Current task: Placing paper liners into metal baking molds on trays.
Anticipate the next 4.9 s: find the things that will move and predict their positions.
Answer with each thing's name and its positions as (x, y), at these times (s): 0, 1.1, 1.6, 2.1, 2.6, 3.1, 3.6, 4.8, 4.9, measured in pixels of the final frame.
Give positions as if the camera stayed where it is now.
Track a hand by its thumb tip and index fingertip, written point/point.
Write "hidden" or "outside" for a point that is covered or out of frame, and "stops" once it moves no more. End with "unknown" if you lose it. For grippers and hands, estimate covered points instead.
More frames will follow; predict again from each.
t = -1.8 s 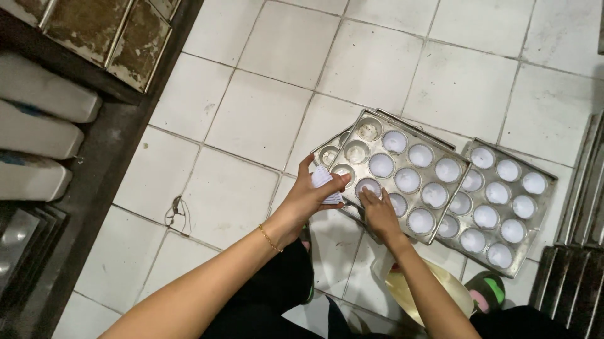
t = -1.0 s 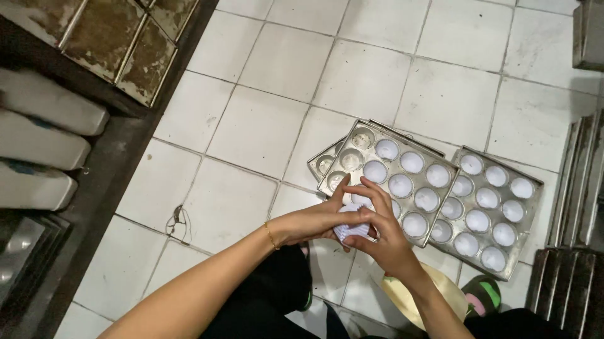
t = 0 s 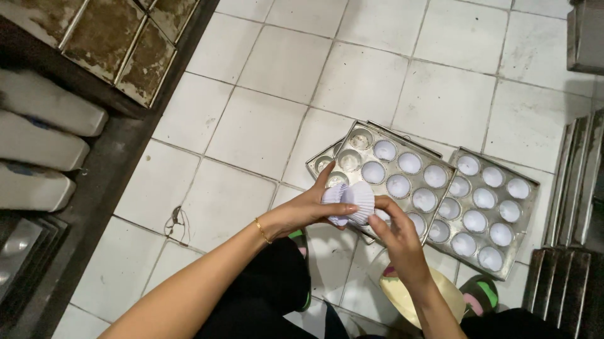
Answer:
stack of white paper liners: (336, 202) (324, 189) (338, 214) (338, 209) (312, 184) (308, 190) (339, 203) (336, 202) (333, 203)
white paper liner: (360, 202) (338, 178) stops
white paper liner: hidden hidden hidden hidden (384, 182) (351, 165) (351, 155) stops
left hand: (353, 209)/(331, 164) (334, 177)/(296, 162) (353, 214)/(327, 174) (350, 209)/(326, 168) (330, 176)/(286, 160) (316, 169)/(277, 176) (347, 192)/(322, 169) (349, 211)/(343, 166) (351, 211)/(349, 169)
right hand: (366, 219)/(366, 213) (354, 183)/(353, 178) (341, 234)/(348, 225) (350, 221)/(353, 215) (380, 189)/(384, 191) (354, 179)/(346, 170) (336, 225)/(333, 207) (349, 222)/(348, 207) (354, 217)/(351, 207)

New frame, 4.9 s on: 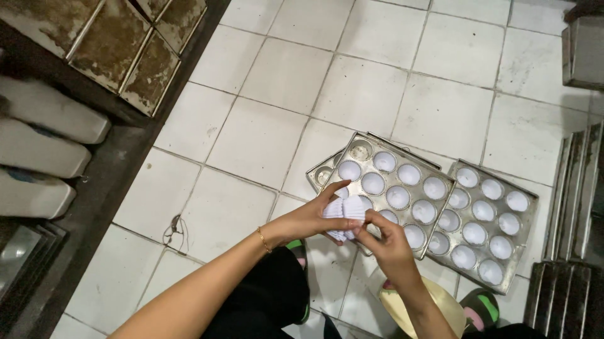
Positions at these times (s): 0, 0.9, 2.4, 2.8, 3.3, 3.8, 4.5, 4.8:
stack of white paper liners: (335, 217) (341, 216) (340, 224) (339, 223) (340, 226) (347, 218) (334, 214) (312, 204)
white paper liner: (355, 211) (372, 217) (380, 215) (378, 222) (379, 224) (384, 219) (374, 192) (378, 152)
left hand: (353, 225)/(351, 183) (366, 221)/(361, 206) (364, 223)/(366, 217) (366, 228)/(358, 222) (364, 227)/(360, 227) (368, 223)/(374, 193) (353, 202)/(353, 192) (318, 179)/(322, 177)
right hand: (356, 230)/(353, 221) (370, 222)/(376, 218) (371, 228)/(378, 222) (362, 235)/(374, 224) (367, 235)/(377, 227) (374, 226)/(385, 231) (370, 220)/(365, 208) (374, 169)/(374, 165)

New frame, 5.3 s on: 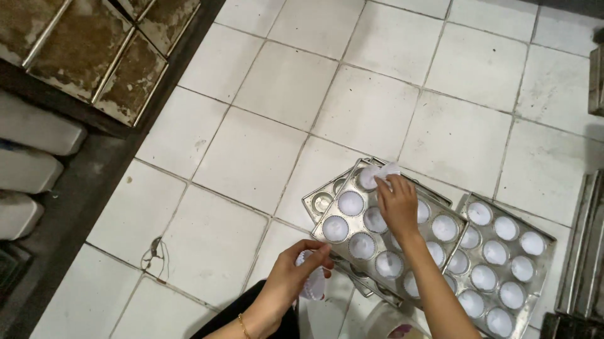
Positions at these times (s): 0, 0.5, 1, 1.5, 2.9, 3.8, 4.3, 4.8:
stack of white paper liners: (311, 276) (315, 296) (311, 282) (307, 277) (360, 272) (355, 275) (367, 288) (358, 305)
twelve-cup metal baking tray: (390, 229) (390, 229) (390, 229) (390, 229) (472, 226) (489, 259) (510, 267) (510, 267)
white paper liner: (361, 246) (361, 246) (361, 246) (361, 246) (437, 219) (466, 229) (485, 239) (485, 239)
white paper liner: (335, 229) (335, 229) (335, 229) (335, 229) (429, 186) (479, 207) (498, 217) (498, 217)
white paper liner: (350, 202) (350, 202) (350, 202) (350, 202) (459, 177) (507, 221) (526, 230) (526, 230)
white paper liner: (371, 177) (370, 187) (368, 175) (363, 176) (483, 165) (535, 236) (555, 244) (555, 244)
white paper liner: (389, 173) (337, 267) (323, 258) (318, 252) (372, 249) (368, 250) (386, 270) (394, 291)
left hand: (326, 248)/(330, 252) (338, 276)/(331, 264) (324, 253)/(324, 246) (318, 246)/(317, 238) (374, 241)/(375, 237) (368, 243)/(370, 243) (390, 266)/(393, 261) (386, 277)/(400, 270)
right hand: (377, 192)/(375, 180) (340, 284)/(342, 272) (363, 188)/(359, 181) (357, 189)/(355, 186) (484, 293)/(486, 285) (461, 301)/(461, 298) (433, 300)/(444, 284) (403, 310)/(407, 309)

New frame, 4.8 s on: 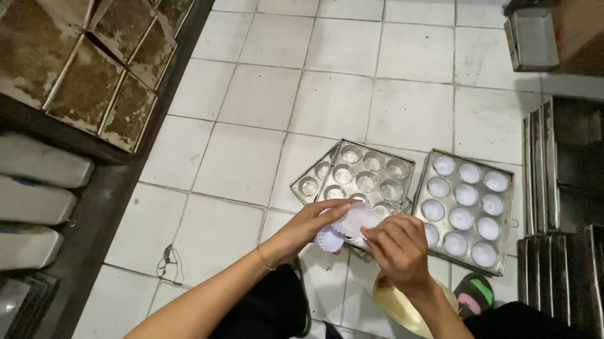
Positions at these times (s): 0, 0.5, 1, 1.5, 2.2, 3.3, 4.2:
stack of white paper liners: (328, 237) (337, 224) (332, 221) (313, 215) (313, 215) (339, 238) (334, 218)
white paper liner: (355, 219) (376, 229) (355, 218) (376, 229) (370, 238) hidden (370, 232)
left hand: (344, 206)/(360, 206) (367, 230)/(368, 208) (351, 211)/(351, 205) (313, 181)/(316, 187) (316, 188)/(306, 189) (344, 221)/(333, 189) (348, 230)/(336, 179)
right hand: (365, 234)/(366, 230) (381, 220)/(378, 214) (380, 224)/(386, 207) (382, 228)/(378, 221) (379, 255)/(367, 245) (335, 251)/(336, 235) (380, 223)/(378, 219)

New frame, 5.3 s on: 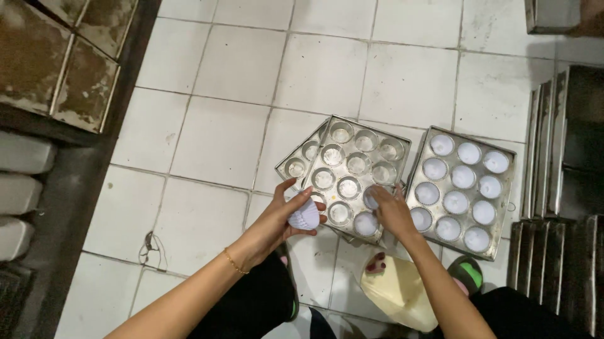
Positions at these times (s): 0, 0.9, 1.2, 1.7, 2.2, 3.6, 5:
stack of white paper liners: (303, 213) (322, 236) (319, 223) (312, 208) (286, 200) (313, 219) (303, 205)
white paper liner: hidden hidden hidden (353, 217) (356, 184) hidden (343, 183)
left hand: (307, 189)/(296, 179) (332, 227)/(310, 182) (330, 235)/(304, 172) (330, 220)/(306, 164) (294, 181)/(274, 172) (322, 211)/(295, 167) (330, 218)/(323, 199)
right hand: (379, 212)/(368, 197) (322, 252)/(318, 235) (332, 238)/(334, 234) (353, 227)/(359, 229) (366, 198)/(351, 188) (315, 238)/(317, 236) (351, 208)/(360, 196)

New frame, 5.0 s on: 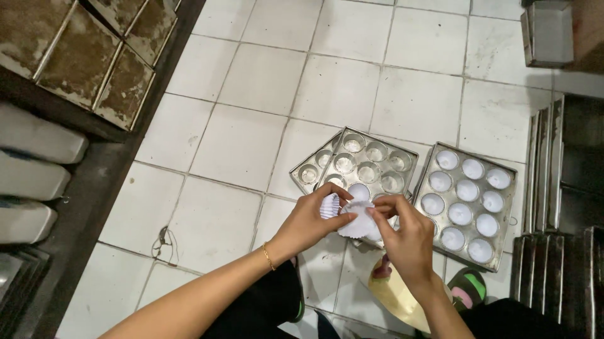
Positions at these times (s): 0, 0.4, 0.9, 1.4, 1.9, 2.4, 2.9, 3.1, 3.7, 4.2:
stack of white paper liners: (329, 206) (321, 211) (300, 202) (304, 200) (317, 212) (334, 233) (330, 230) (329, 217) (330, 229) (297, 193)
white paper liner: hidden hidden hidden hidden hidden hidden hidden hidden (345, 225) (370, 183)
left hand: (354, 218)/(347, 202) (342, 208)/(337, 200) (301, 180)/(293, 177) (301, 174)/(303, 184) (320, 190)/(310, 180) (337, 216)/(328, 186) (338, 211)/(324, 184) (342, 223)/(316, 177) (341, 248)/(341, 183) (323, 201)/(280, 155)
right hand: (371, 211)/(379, 201) (369, 227)/(372, 213) (361, 225)/(352, 220) (359, 239)/(343, 226) (352, 206)/(350, 195) (324, 243)/(323, 224) (328, 239)/(327, 229) (337, 232)/(339, 227) (362, 235)/(358, 233) (372, 190)/(375, 189)

